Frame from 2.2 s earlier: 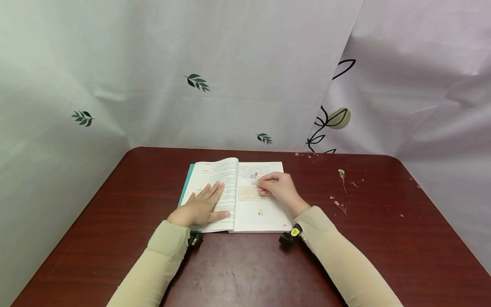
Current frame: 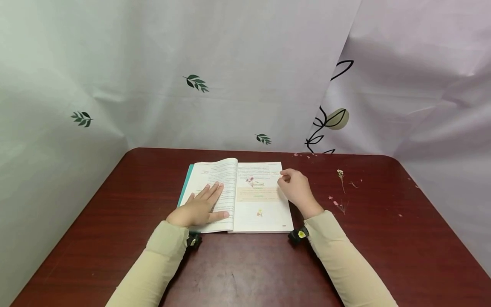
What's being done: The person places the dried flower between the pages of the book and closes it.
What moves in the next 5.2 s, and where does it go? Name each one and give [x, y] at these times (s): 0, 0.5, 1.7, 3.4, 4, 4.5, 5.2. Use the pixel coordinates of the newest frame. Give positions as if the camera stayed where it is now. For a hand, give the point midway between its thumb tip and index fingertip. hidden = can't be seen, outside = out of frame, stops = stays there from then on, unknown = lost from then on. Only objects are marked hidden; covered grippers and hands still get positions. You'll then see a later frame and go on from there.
right hand: [278, 177] [281, 179] [267, 169] [230, 206] [231, 207] [231, 207] [256, 188]

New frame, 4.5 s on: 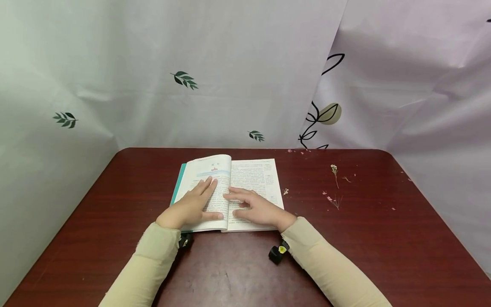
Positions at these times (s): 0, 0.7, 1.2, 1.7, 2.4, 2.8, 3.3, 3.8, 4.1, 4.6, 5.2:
right hand: [224, 206] [248, 186] [283, 167] [322, 165] [336, 183] [341, 186] [340, 186] [333, 178] [332, 180] [336, 180] [326, 172]

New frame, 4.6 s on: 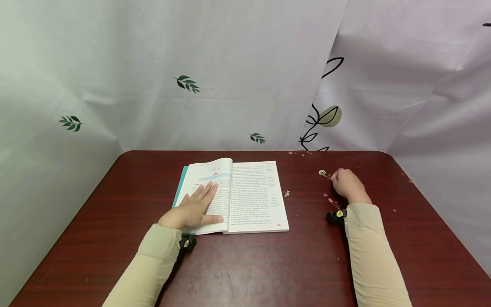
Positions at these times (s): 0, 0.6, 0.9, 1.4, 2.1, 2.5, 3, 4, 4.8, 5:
white dried flower sprig: [328, 176] [327, 173] [321, 168] [308, 166] [289, 166] [271, 173] [260, 186] [258, 194] stops
right hand: [337, 181] [327, 173] [320, 170] [307, 168] [287, 168] [269, 178] [257, 190] [258, 194] [277, 180] [277, 181]

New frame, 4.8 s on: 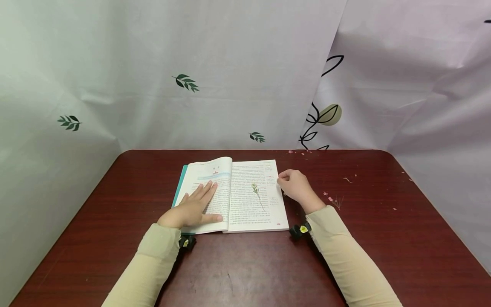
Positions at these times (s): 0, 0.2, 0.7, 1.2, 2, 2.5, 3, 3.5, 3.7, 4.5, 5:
right hand: [277, 179] [277, 180] [277, 180] [274, 175] [246, 178] [232, 192] [225, 202] [226, 207] [226, 207] [227, 207] [233, 200]

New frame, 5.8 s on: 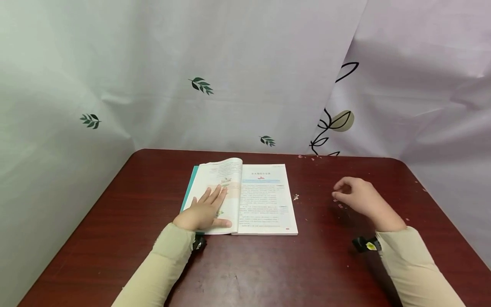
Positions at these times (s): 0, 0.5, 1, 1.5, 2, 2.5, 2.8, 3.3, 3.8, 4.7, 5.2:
branched pink dried flower sprig: [342, 207] [343, 208] [342, 207] [342, 208] [341, 209] [341, 211] [340, 211] [338, 210] [337, 208] [326, 183] [309, 183]
right hand: [333, 195] [351, 218] [357, 213] [357, 213] [358, 214] [353, 213] [349, 213] [349, 212] [347, 209] [332, 190] [314, 191]

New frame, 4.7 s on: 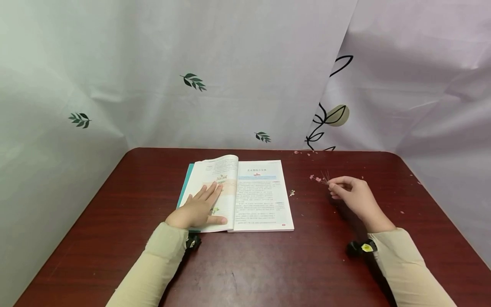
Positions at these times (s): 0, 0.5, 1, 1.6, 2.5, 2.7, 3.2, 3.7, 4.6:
branched pink dried flower sprig: [321, 179] [305, 179] [287, 174] [261, 177] [253, 184] stops
right hand: [328, 186] [310, 187] [290, 182] [265, 183] [255, 187] [256, 188] [255, 189] [236, 202] [227, 213]

